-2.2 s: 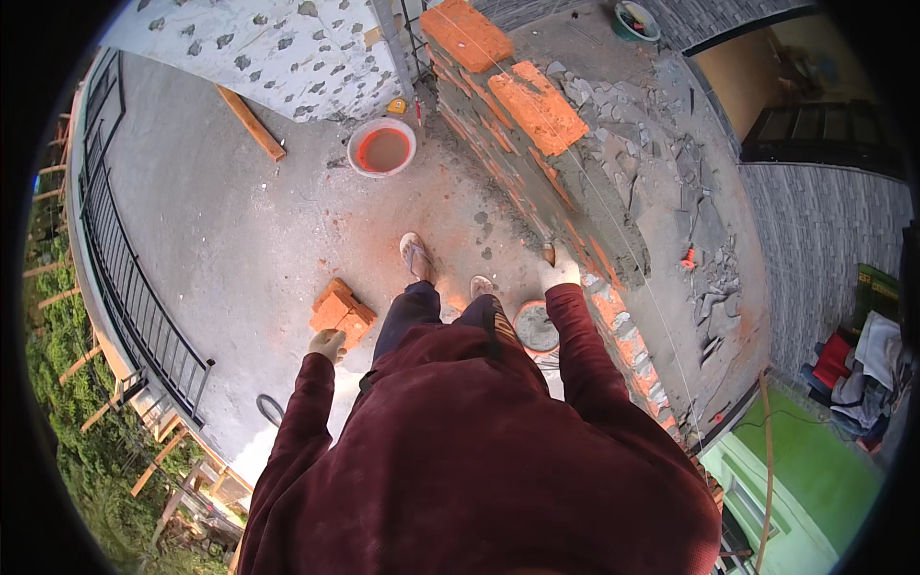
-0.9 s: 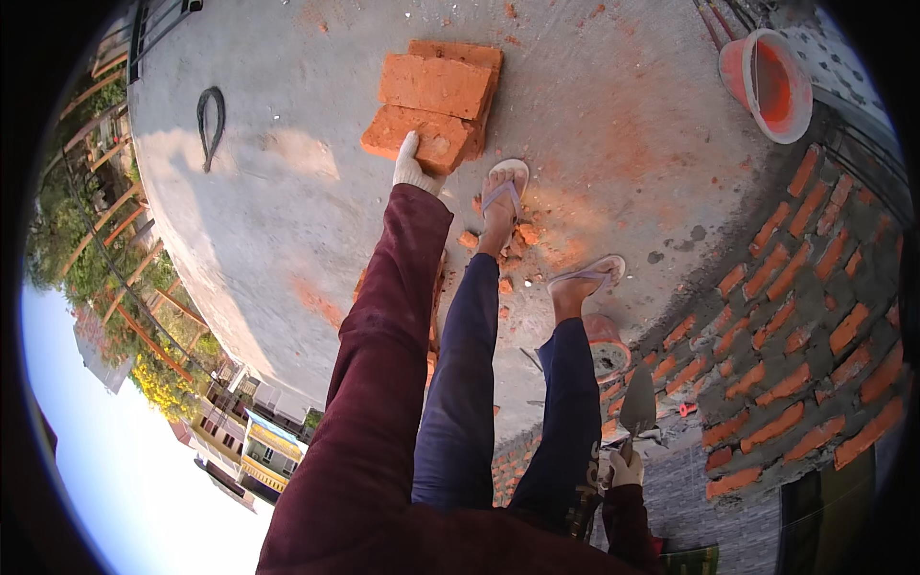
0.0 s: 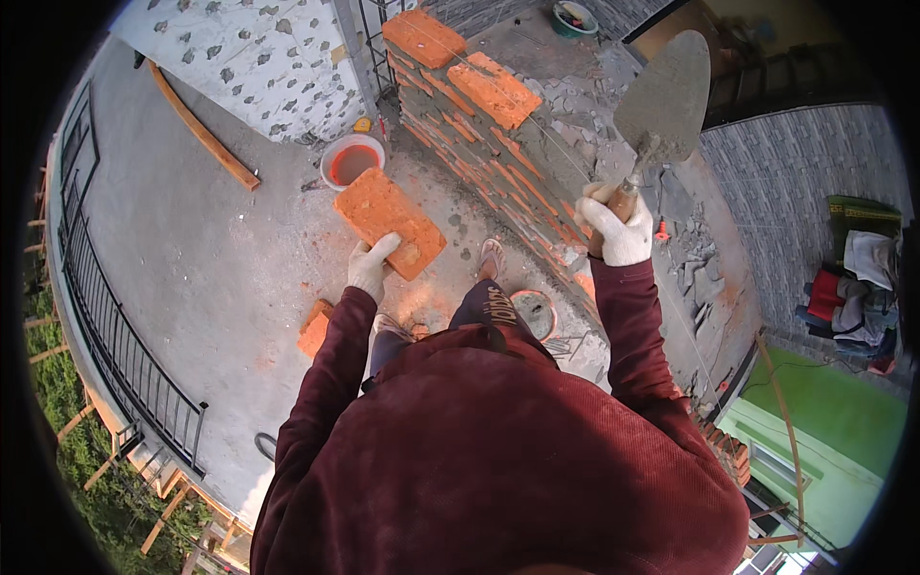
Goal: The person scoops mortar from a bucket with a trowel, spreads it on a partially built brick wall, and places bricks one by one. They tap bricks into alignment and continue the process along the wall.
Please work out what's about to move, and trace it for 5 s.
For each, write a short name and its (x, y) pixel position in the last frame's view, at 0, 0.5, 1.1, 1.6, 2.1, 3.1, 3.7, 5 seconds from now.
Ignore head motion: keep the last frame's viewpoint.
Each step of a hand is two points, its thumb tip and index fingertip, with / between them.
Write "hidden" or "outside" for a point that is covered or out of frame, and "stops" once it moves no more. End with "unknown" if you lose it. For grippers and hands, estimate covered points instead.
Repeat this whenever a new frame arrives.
steel trowel with wooden handle: (657, 119) (606, 100) (583, 103) (565, 86) (566, 87) (592, 101) (555, 143) hidden
whole orange brick: (390, 223) (514, 177) (567, 172) (569, 159) stops
left hand: (391, 238)/(388, 228) (515, 184)/(509, 182) (575, 184)/(563, 173) (579, 161)/(573, 160) (562, 166)/(552, 187) (567, 187)/(553, 200) (558, 192)/(547, 204) (559, 221)/(561, 190)
right hand: (585, 204)/(592, 196) (595, 160)/(597, 156) (588, 168)/(590, 161) (588, 148)/(587, 139) (585, 154)/(585, 143) (613, 167)/(613, 142) (584, 196)/(585, 176) (570, 178)/(574, 162)

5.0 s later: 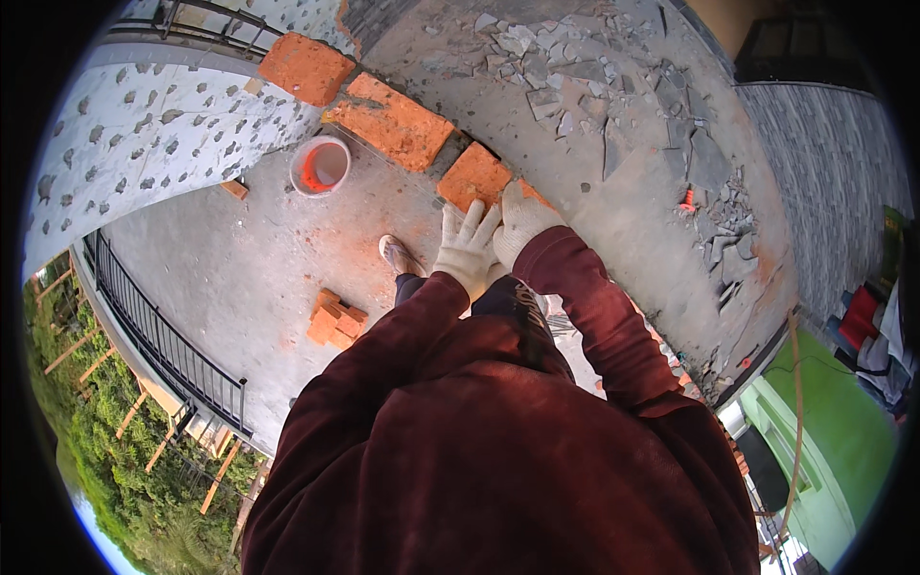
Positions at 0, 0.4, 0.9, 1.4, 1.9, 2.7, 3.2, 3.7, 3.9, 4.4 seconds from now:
steel trowel with wooden handle: hidden (495, 314) (546, 287) (567, 326) (495, 180) (483, 384) (490, 373) (446, 422) (415, 463) (493, 436)
broken orange half brick: hidden hidden hidden hidden (495, 436) (495, 436) (490, 431) (462, 450) (430, 488) (465, 473)
left hand: (504, 264)/(508, 223) (398, 301)/(400, 278) (316, 316)/(315, 306) (455, 420)/(458, 420) (501, 428)/(505, 423) (497, 410)/(501, 411) (484, 421)/(492, 441) (462, 470)/(456, 449) (427, 505)/(416, 475) (463, 486)/(446, 453)
right hand: (504, 227)/(519, 194) (486, 319)/(500, 291) (536, 303)/(552, 291) (573, 350)/(585, 344) (513, 218)/(525, 197) (509, 402)/(510, 395) (510, 399)/(512, 393) (482, 445)/(479, 436) (454, 488)/(451, 475) (489, 464)/(498, 452)

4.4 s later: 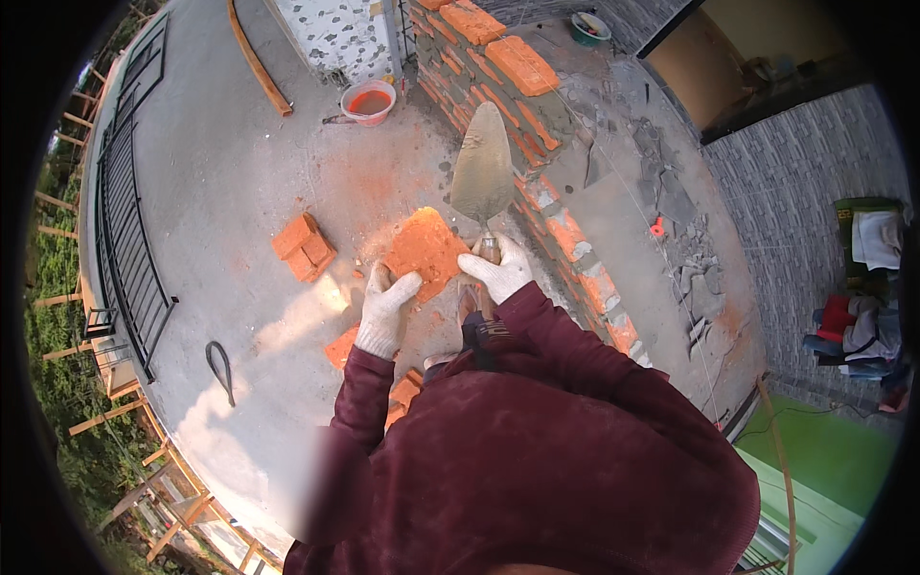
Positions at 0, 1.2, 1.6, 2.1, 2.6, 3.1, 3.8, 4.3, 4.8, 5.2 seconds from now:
steel trowel with wooden handle: (483, 177) (664, 107) (587, 93) (578, 90) (578, 97) (574, 88) (559, 103) (554, 197) (550, 152) (545, 148)
broken orange half brick: (424, 253) (560, 116) (560, 116) (557, 118) (555, 120) (559, 116) stops
left hand: (412, 279)/(402, 249) (547, 123)/(544, 125) (550, 120)/(543, 123) (546, 123)/(539, 126) (546, 124)/(538, 127) (550, 125)/(539, 129) (552, 120)/(541, 126) (520, 145)/(544, 119) (530, 132)/(558, 123) (533, 129)/(559, 122)
right hand: (459, 260)/(471, 257) (635, 127)/(642, 136) (571, 116)/(584, 119) (568, 124)/(576, 121) (567, 123)/(578, 123) (577, 123)/(586, 120) (583, 148)/(586, 136) (580, 216)/(556, 221) (564, 164)/(544, 158) (562, 169)/(539, 166)

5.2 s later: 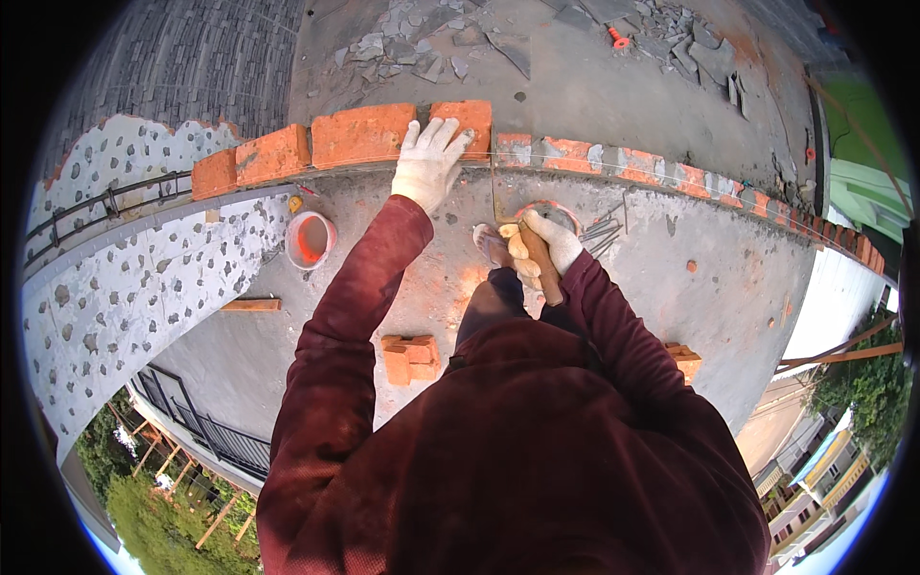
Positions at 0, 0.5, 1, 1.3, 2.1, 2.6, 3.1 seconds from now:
steel trowel with wooden handle: (499, 213) (575, 244) (453, 195) (489, 169) (569, 222) (547, 236) (559, 251)
left hand: (453, 166)/(464, 131) (490, 347)/(476, 330) (514, 366)/(491, 352) (507, 365)/(487, 350) (501, 373)/(491, 363) (505, 378)/(496, 367) (505, 367)/(493, 357)
right hand: (535, 213)/(517, 245) (584, 277)/(592, 270) (456, 210)/(461, 191) (503, 200)/(510, 176) (587, 249)/(590, 243) (544, 262)/(548, 261) (572, 287)/(574, 283)

